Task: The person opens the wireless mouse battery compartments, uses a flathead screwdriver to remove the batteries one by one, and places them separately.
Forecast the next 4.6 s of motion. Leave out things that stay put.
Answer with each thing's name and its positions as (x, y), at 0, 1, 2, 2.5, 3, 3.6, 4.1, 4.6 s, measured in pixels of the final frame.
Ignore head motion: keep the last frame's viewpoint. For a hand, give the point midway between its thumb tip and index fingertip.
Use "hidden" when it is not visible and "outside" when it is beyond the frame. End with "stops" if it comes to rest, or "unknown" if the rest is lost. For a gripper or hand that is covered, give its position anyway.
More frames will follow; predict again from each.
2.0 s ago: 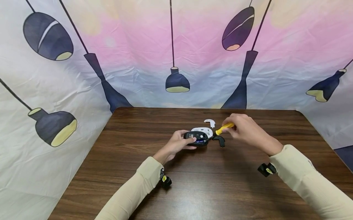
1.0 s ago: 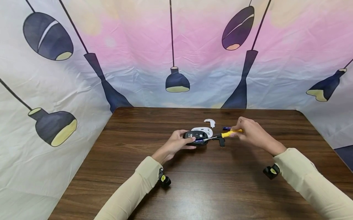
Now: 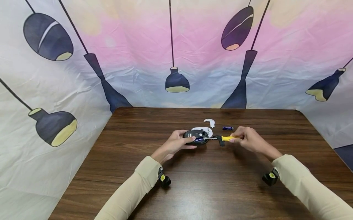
yellow-handled flathead screwdriver: (223, 139) (224, 141) (227, 137) (238, 129) (245, 126) (247, 129) stops
right hand: (226, 139) (224, 143) (228, 139) (240, 131) (246, 131) (247, 136) (245, 139) (245, 139)

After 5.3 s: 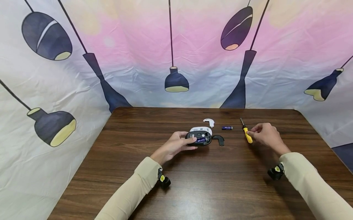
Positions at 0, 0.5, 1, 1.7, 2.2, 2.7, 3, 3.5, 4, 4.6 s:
blue AA battery: (201, 140) (202, 140) (201, 140) (202, 139) (202, 141) (202, 141) (202, 140) (203, 140) (207, 139) (220, 135)
right hand: (246, 134) (228, 135) (212, 136) (203, 139) (202, 140) (202, 140) (202, 140) (203, 140) (207, 138) (221, 134)

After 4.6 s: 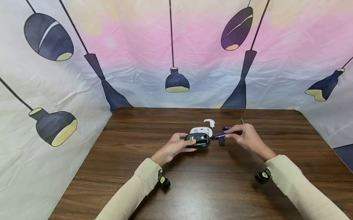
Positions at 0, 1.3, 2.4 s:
blue AA battery: (220, 136) (233, 141) (233, 141)
right hand: (221, 135) (234, 140) (234, 141)

